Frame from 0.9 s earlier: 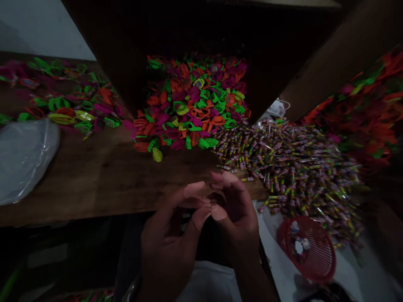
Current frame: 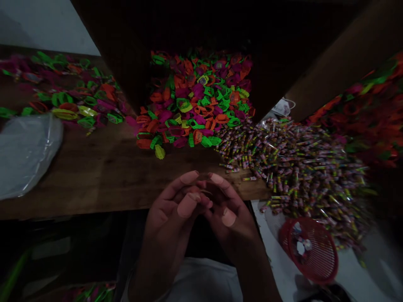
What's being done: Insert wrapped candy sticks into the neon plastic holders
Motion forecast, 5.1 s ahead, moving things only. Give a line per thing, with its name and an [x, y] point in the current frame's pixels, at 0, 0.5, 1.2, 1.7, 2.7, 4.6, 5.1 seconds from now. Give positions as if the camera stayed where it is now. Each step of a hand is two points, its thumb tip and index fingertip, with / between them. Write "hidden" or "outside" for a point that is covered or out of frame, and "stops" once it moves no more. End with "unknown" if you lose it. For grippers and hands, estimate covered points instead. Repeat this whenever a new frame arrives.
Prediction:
left hand: [197, 191]/[194, 175] [198, 192]/[197, 175] [164, 182]/[207, 173] [161, 191]/[213, 171] [185, 188]/[181, 186] unknown
right hand: [220, 211]/[213, 178] [227, 206]/[217, 177] [245, 225]/[273, 199] [218, 224]/[252, 184] [251, 178]/[226, 161] unknown

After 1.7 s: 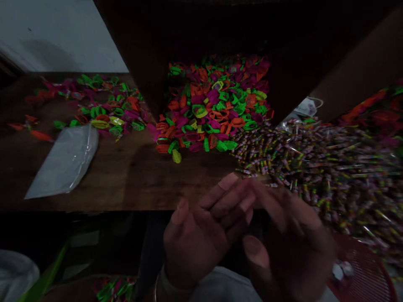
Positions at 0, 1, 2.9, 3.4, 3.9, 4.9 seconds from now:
left hand: [184, 195]/[233, 178] [205, 193]/[201, 191] unknown
right hand: [239, 233]/[277, 193] [274, 186]/[245, 167] unknown

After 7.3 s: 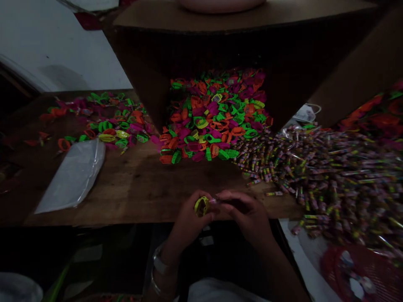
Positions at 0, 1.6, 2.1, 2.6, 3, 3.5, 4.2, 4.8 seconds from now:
yellow plastic holder: [201, 206] [135, 149] stops
green plastic holder: hidden hidden hidden [191, 154] [215, 190] [217, 195] [220, 209] [137, 133]
wrapped candy stick: hidden hidden hidden hidden [249, 180] [239, 190] [238, 202] hidden
left hand: [216, 215]/[212, 203] [145, 192]/[144, 187] [169, 162]/[171, 161] [197, 162]/[191, 161] [228, 197]/[224, 185] [226, 207]/[227, 195] [233, 198]/[230, 204] [139, 155]/[162, 155]

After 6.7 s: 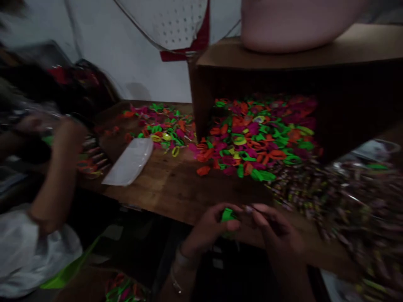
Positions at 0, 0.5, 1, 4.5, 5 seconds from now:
wrapped candy stick: [253, 211] [249, 222] [247, 218] hidden hidden
left hand: [244, 227]/[242, 213] [248, 235]/[244, 217] [247, 225]/[242, 219] unknown
right hand: [257, 215]/[253, 209] [257, 220]/[250, 217] [252, 216]/[246, 215] unknown

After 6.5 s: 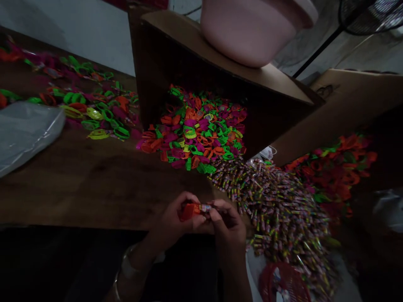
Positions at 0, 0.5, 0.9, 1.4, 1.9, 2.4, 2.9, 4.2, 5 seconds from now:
orange plastic holder: [190, 211] [191, 214] [192, 209] [140, 137] hidden hidden hidden hidden hidden
green plastic holder: hidden hidden hidden hidden hidden [195, 183] [201, 197] [199, 198] [140, 125]
wrapped candy stick: hidden hidden hidden hidden hidden [233, 166] [211, 203] [214, 201] hidden
left hand: [203, 218]/[199, 206] [202, 223]/[199, 214] [203, 209]/[201, 210] [133, 153]/[144, 154] [195, 164]/[193, 167] [201, 188]/[192, 172] [205, 191]/[203, 190] [209, 200]/[206, 202] [178, 160]/[180, 155]
right hand: [212, 209]/[214, 204] [213, 212]/[215, 207] [213, 208]/[215, 207] [229, 199]/[231, 187] [234, 175]/[230, 169] [232, 168]/[231, 164] [220, 203]/[218, 203] [222, 200]/[220, 199] [231, 196]/[231, 189]

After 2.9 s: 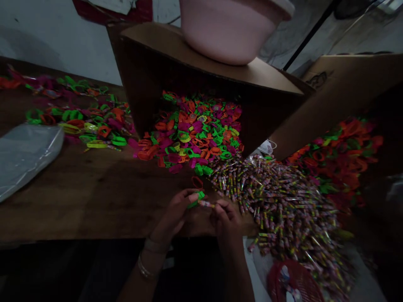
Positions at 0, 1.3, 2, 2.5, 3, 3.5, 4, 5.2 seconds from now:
green plastic holder: [196, 200] [194, 201] [130, 135] stops
orange plastic holder: [197, 182] [197, 182] [197, 182] [193, 190] [188, 199] [193, 204] [194, 205] [198, 204]
wrapped candy stick: hidden hidden hidden hidden [217, 193] [211, 199] [212, 202] [214, 203]
left hand: [200, 194]/[199, 192] [205, 203]/[203, 204] [172, 166]/[174, 160] [199, 182]/[201, 181] [188, 188]/[197, 189] [206, 211]/[202, 207] [206, 211]/[204, 207] [209, 207]/[206, 206]
right hand: [216, 204]/[215, 205] [218, 201]/[217, 200] [229, 196]/[229, 189] [224, 186]/[219, 179] [216, 189]/[217, 184] [213, 198]/[214, 193] [221, 200]/[217, 199] [219, 196]/[217, 203]

